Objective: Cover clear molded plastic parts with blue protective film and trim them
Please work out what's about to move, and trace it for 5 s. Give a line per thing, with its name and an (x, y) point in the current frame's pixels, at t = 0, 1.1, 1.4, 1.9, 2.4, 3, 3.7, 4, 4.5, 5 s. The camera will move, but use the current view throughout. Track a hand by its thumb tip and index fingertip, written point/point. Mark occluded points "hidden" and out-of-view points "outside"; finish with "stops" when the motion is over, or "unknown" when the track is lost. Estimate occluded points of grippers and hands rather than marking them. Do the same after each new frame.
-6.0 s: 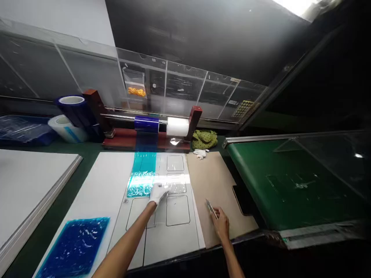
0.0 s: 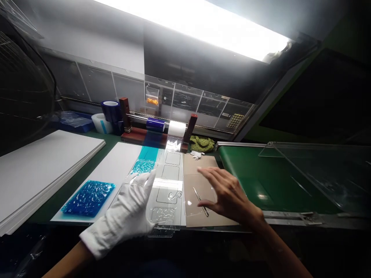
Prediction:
slim metal craft knife: (201, 202) (201, 202) (201, 202) (201, 202) (201, 202) (204, 214) (213, 265) (219, 277) (231, 245) (212, 203)
clear molded plastic part: (145, 199) (139, 195) (146, 203) (143, 199) (140, 207) (174, 224) (202, 272) outside (190, 242) (160, 232)
clear molded plastic part: (196, 193) (181, 188) (185, 197) (192, 179) (194, 174) stops
left hand: (157, 213)/(155, 170) (141, 206)/(151, 172) (146, 219)/(152, 177) (153, 196)/(139, 176) (150, 205)/(142, 195) (174, 243)/(178, 190) outside/(214, 223) outside/(226, 233) (194, 259)/(196, 202) (150, 204)/(176, 216)
right hand: (195, 205)/(196, 171) (187, 208)/(179, 167) (187, 218)/(185, 174) (190, 191)/(196, 166) (194, 179)/(199, 169) (201, 203)/(197, 202) outside/(210, 274) outside (217, 249)/(225, 244) (193, 206)/(196, 186)

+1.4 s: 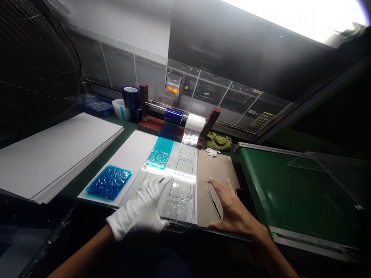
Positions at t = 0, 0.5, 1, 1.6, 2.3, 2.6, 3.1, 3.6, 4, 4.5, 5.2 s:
slim metal craft knife: (214, 203) (214, 203) (214, 203) (224, 224) outside outside (253, 263) (225, 206) stops
clear molded plastic part: (164, 201) (159, 194) (155, 201) (191, 229) outside outside (208, 253) (175, 231) (179, 217) (182, 188) (179, 188)
clear molded plastic part: (206, 202) (210, 180) (208, 173) stops
left hand: (165, 219)/(172, 176) (170, 194)/(157, 171) (167, 203)/(157, 188) (195, 252)/(199, 194) outside/(246, 246) outside/(263, 263) (216, 277)/(222, 214) (169, 203)/(193, 218) (174, 192)/(199, 206) (140, 204)/(157, 210) (140, 206)/(154, 210)
right hand: (207, 226)/(209, 179) (208, 193)/(216, 167) (208, 178)/(214, 169) (224, 213)/(217, 209) outside outside (243, 271)/(250, 265) (209, 210)/(214, 189) (178, 232)/(186, 189) (182, 197)/(185, 175) (178, 196)/(180, 176)

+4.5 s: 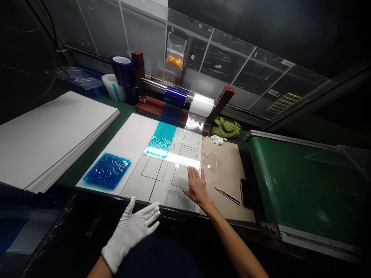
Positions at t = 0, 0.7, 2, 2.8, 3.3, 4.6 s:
clear molded plastic part: (212, 163) (212, 163) (203, 207) (208, 228) (210, 230) (157, 223)
left hand: (138, 198)/(157, 202) (139, 198)/(155, 200) (216, 231)/(217, 188) (236, 271)/(250, 232) outside/(254, 245) (176, 220)/(180, 199)
right hand: (184, 188)/(187, 167) (179, 186)/(182, 166) (259, 214)/(245, 207) (264, 242)/(250, 244) (265, 250)/(258, 259) (223, 191)/(222, 190)

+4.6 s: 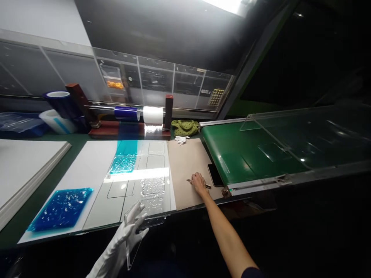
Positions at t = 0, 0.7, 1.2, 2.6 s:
slim metal craft knife: (199, 184) (164, 220) (165, 224) (168, 231)
clear molded plastic part: (134, 239) (152, 233) (154, 233) (157, 232)
left hand: (128, 218)/(139, 200) (148, 258)/(150, 195) (157, 264)/(156, 194) (156, 267)/(160, 197)
right hand: (191, 180)/(191, 180) (149, 274)/(166, 231) (149, 271)/(170, 234) (147, 277)/(170, 248)

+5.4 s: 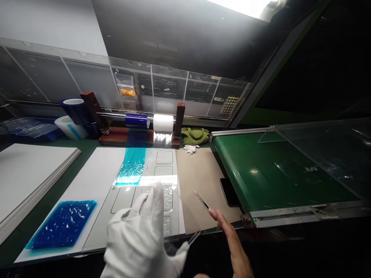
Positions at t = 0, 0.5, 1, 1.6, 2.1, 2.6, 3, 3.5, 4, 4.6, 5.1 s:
clear molded plastic part: hidden (172, 225) (147, 256) (167, 197) (161, 175) stops
blue protective film strip: (133, 164) (133, 164) (133, 164) (133, 164) (133, 164) (133, 164) (133, 164) (134, 162) (130, 165) (135, 186) (132, 202)
right hand: (198, 258)/(216, 212) (161, 250)/(191, 207) outside/(173, 214) (169, 210)/(173, 176) (165, 186)/(163, 163) (164, 184)/(163, 162) (167, 184)/(169, 162) (171, 198)/(176, 178) (142, 184)/(147, 182) (141, 249)/(147, 244) (186, 242)/(185, 238)

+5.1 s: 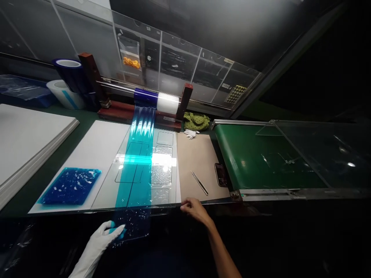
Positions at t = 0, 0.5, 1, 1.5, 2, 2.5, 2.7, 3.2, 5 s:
slim metal craft knife: (199, 183) (198, 180) (198, 176) (183, 180) (164, 184) (167, 184) (185, 187) (198, 195) (179, 176)
blue protective film strip: (137, 174) (135, 165) (132, 165) (134, 164) stops
film-covered clear plastic part: (160, 195) (160, 195) (160, 195) (160, 195) (160, 195) (160, 195) (160, 195) (160, 195) (129, 174)
left hand: (124, 222)/(119, 222) (113, 216)/(109, 217) (103, 216)/(107, 217) (93, 218)/(96, 214) (145, 201)/(142, 195) unknown
right hand: (183, 208)/(182, 206) (194, 181)/(195, 176) (197, 177)/(198, 177) (180, 181)/(179, 180) (156, 183)/(156, 187) (163, 183)/(163, 188) (180, 185)/(179, 189) (192, 193)/(191, 194) (173, 172)/(171, 174)

